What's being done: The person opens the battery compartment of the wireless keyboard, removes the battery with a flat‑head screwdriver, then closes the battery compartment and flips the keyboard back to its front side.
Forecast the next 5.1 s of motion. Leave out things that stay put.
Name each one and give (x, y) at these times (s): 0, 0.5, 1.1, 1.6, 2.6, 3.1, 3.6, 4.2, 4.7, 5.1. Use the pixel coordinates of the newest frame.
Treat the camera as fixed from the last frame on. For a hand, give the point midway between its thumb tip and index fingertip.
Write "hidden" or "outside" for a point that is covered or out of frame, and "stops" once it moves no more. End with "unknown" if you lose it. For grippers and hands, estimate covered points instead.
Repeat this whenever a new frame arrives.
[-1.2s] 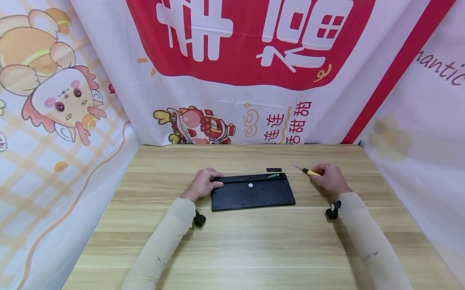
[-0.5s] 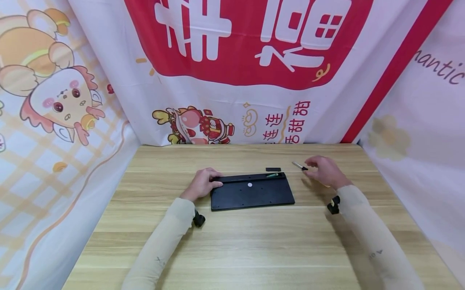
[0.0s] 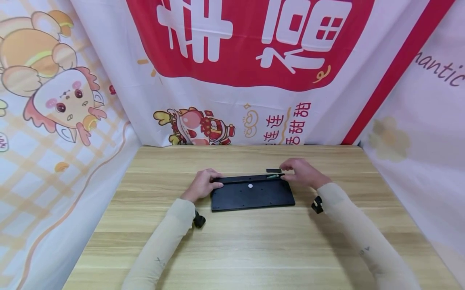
green battery: (272, 176) (272, 176) (272, 177) (273, 174) (254, 169) stops
right hand: (277, 173) (273, 177) (271, 177) (272, 174) (253, 169) (253, 170) (252, 171) (268, 163) (272, 168) (272, 171)

